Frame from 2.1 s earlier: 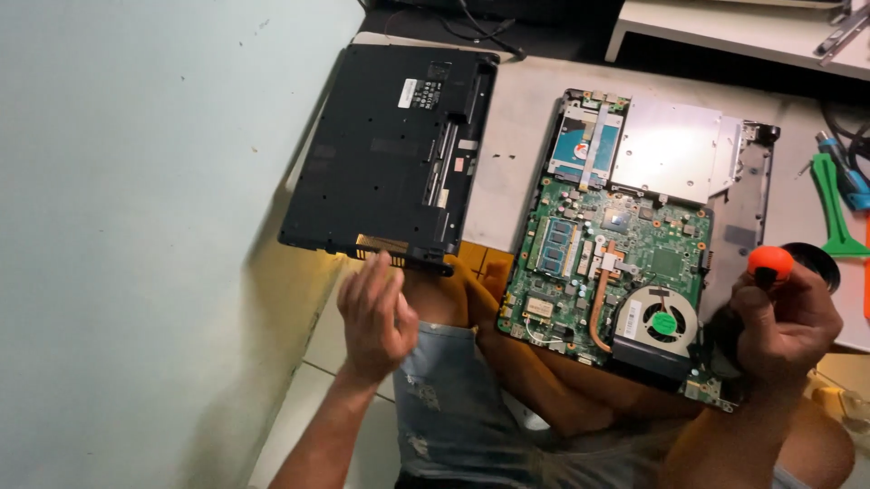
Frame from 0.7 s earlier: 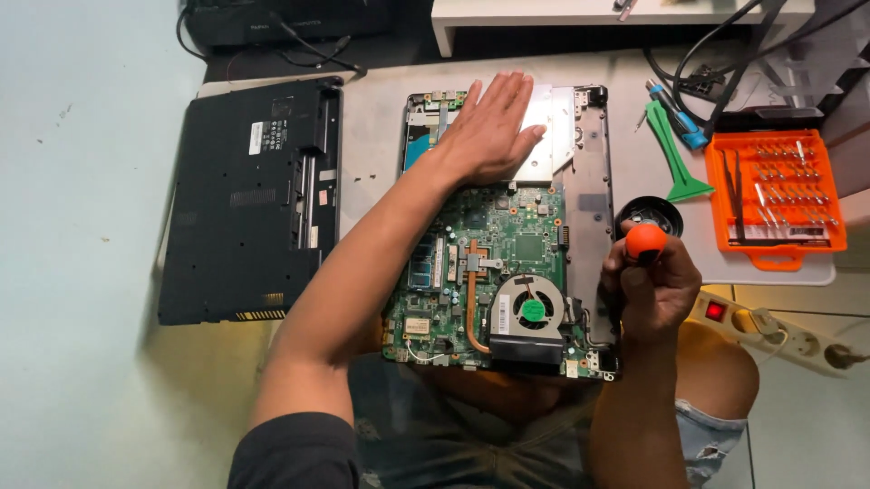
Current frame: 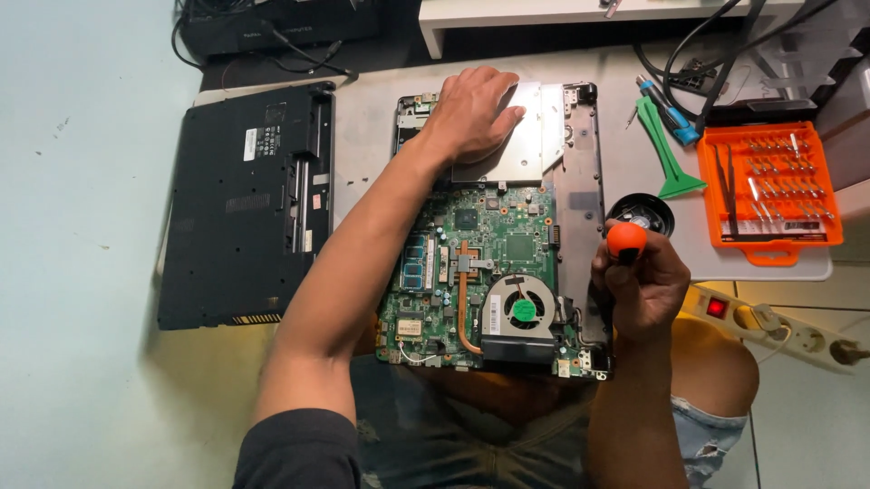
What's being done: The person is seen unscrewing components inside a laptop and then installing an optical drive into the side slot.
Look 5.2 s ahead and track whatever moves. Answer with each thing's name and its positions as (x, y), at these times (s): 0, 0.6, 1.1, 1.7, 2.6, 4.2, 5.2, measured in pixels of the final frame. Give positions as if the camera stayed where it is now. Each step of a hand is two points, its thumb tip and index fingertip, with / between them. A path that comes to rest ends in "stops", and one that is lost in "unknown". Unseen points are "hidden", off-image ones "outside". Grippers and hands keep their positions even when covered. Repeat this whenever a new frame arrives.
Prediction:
open laptop with exposed motherboard: (495, 228) (495, 230) (489, 231) (491, 250) (458, 341) (515, 350) (467, 205)
orange and black screwdriver: (625, 244) (621, 244) (649, 248) (754, 292) (760, 305) outside (551, 331)
left hand: (519, 110)/(514, 77) (499, 113)/(506, 83) (531, 470)/(549, 411) (517, 354)/(522, 338) outside/(368, 422) (370, 322)/(381, 324) outside
right hand: (616, 268)/(616, 230) (611, 268)/(613, 231) (633, 265)/(634, 231) (736, 323)/(733, 273) (702, 292)/(699, 283) (602, 485)/(619, 449) (502, 329)/(512, 323)

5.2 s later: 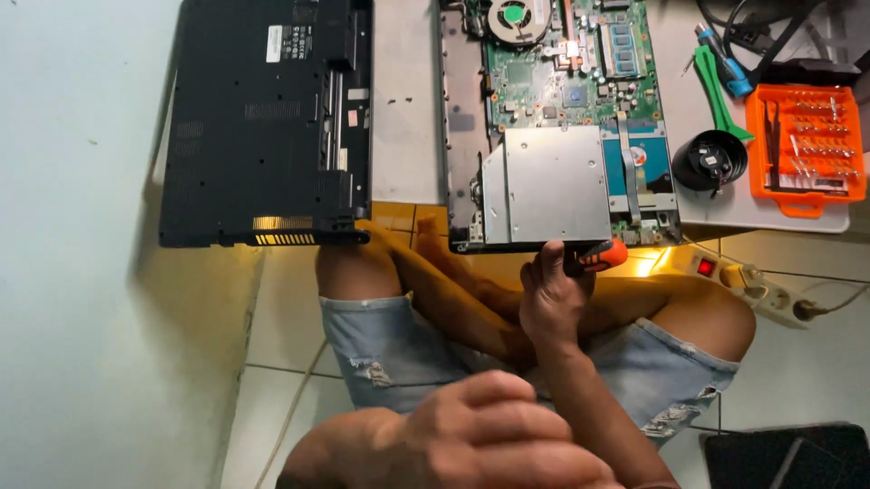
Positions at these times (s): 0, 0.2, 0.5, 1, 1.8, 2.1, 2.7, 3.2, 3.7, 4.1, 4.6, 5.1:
orange and black screwdriver: (598, 258) (611, 282) (779, 284) (622, 249) (612, 247) (614, 247) (616, 248) (619, 248) (651, 247) (678, 242) (681, 237) (678, 232)
left hand: (569, 465)/(604, 463) (565, 452)/(596, 461) (506, 255)/(478, 203) (501, 249)/(468, 188) (509, 242)/(468, 188) (511, 245)/(471, 189) (507, 243)/(475, 190) (503, 245)/(474, 192) (501, 248)/(472, 180) (509, 248)/(488, 142) (512, 243)/(492, 140) (516, 250)/(494, 142)
right hand: (547, 255)/(557, 250) (595, 271)/(582, 269) (712, 242)/(722, 233) (602, 246)/(607, 212) (604, 250)/(602, 209) (607, 252)/(605, 208) (606, 251)/(607, 210) (606, 253)/(609, 209) (635, 250)/(639, 211) (651, 241)/(665, 203) (659, 241)/(674, 200) (656, 243)/(672, 196)

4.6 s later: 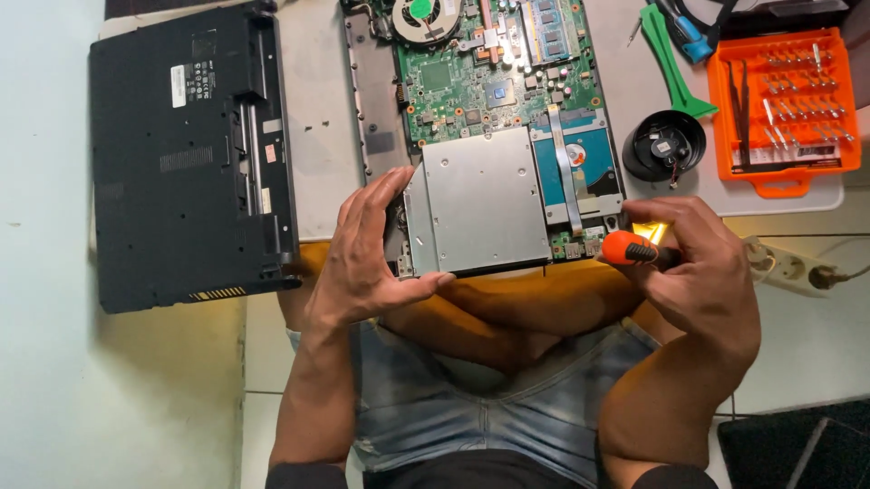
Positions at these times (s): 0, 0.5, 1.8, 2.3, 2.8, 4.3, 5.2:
open laptop with exposed motherboard: (484, 120) (483, 119) (449, 128) stops
orange and black screwdriver: (639, 251) (635, 245) (491, 45) (460, 65) (450, 78) (449, 83) (448, 91)
left hand: (449, 279)/(406, 173) (455, 287)/(410, 174) (431, 280)/(398, 174) (429, 279)/(398, 180) (423, 277)/(398, 180) (427, 280)/(399, 179) (421, 283)/(399, 183)
right hand: (615, 256)/(628, 210) (613, 258)/(625, 205) (481, 71)/outside (456, 88)/(464, 6) (438, 105)/(443, 33) (440, 108)/(449, 44) (452, 115)/(438, 54)

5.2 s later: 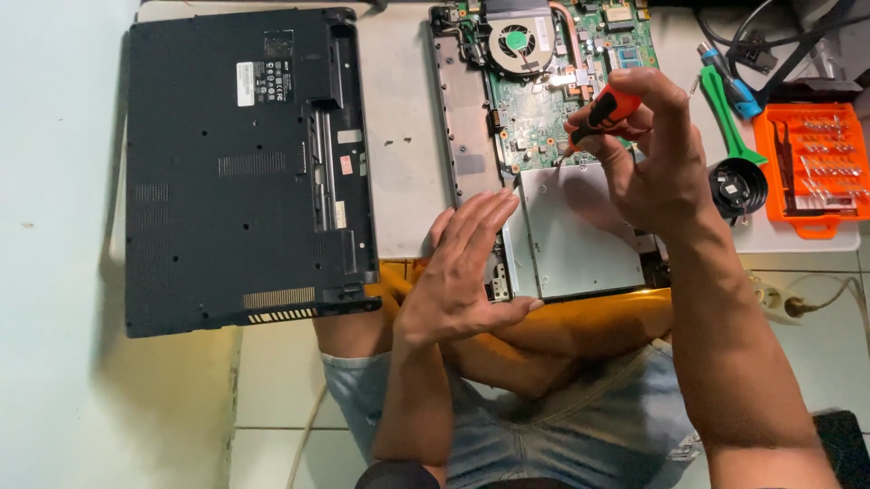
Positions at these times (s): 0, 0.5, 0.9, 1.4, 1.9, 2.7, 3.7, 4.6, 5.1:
orange and black screwdriver: (601, 117) (604, 110) (611, 117) (612, 111) (611, 113) (611, 117) (616, 119) stops
right hand: (580, 139)/(623, 81) (594, 126)/(619, 70) (603, 102)/(625, 65) (617, 103)/(632, 58) (620, 115)/(632, 54) (643, 109)/(643, 48) (630, 109)/(646, 62) (637, 113)/(653, 57) (612, 130)/(649, 60)

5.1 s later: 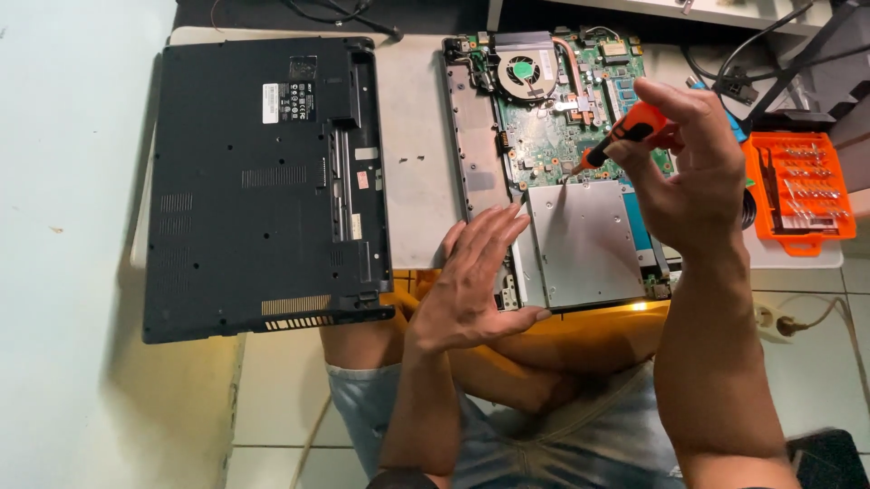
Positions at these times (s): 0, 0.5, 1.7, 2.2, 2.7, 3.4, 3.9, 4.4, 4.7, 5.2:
orange and black screwdriver: (618, 137) (669, 138) outside (863, 261) (857, 255) (859, 253) (859, 253) (858, 253) (849, 253) (805, 247)
left hand: (544, 314)/(526, 220) (548, 323)/(528, 218) (567, 161)/(557, 159) (559, 156)/(552, 154) (547, 150)/(548, 159) (556, 148)/(552, 157) (560, 150)/(551, 158) (546, 163)/(540, 155) (521, 158)/(514, 150) (459, 143)/(447, 143)
right hand: (611, 148)/(641, 89) (669, 138)/(719, 90) outside outside outside outside outside outside outside outside/(847, 239)

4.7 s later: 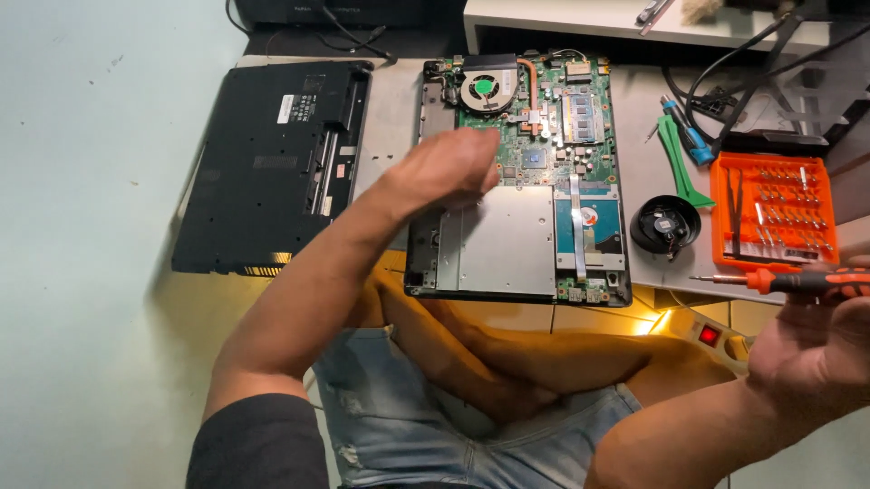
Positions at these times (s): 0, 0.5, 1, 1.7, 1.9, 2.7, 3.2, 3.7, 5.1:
orange and black screwdriver: (795, 281) (774, 278) (705, 240) (490, 158) (488, 159) (481, 180) (527, 185) (524, 189) (590, 281)
left hand: (477, 173)/(471, 167) (411, 157)/(403, 157) (479, 306)/(455, 208) (470, 296)/(446, 210) (469, 296)/(447, 212) (415, 231)/(416, 205) (392, 184)/(393, 186) (450, 221)/(450, 220) (454, 307)/(430, 256)
right hand: outside/(865, 280) (859, 304)/(828, 273) (747, 239)/(763, 219) (490, 167)/(522, 130) (487, 161)/(518, 127) (493, 188)/(527, 146) (541, 189)/(582, 153) (548, 194)/(581, 159) (534, 318)/(551, 286)

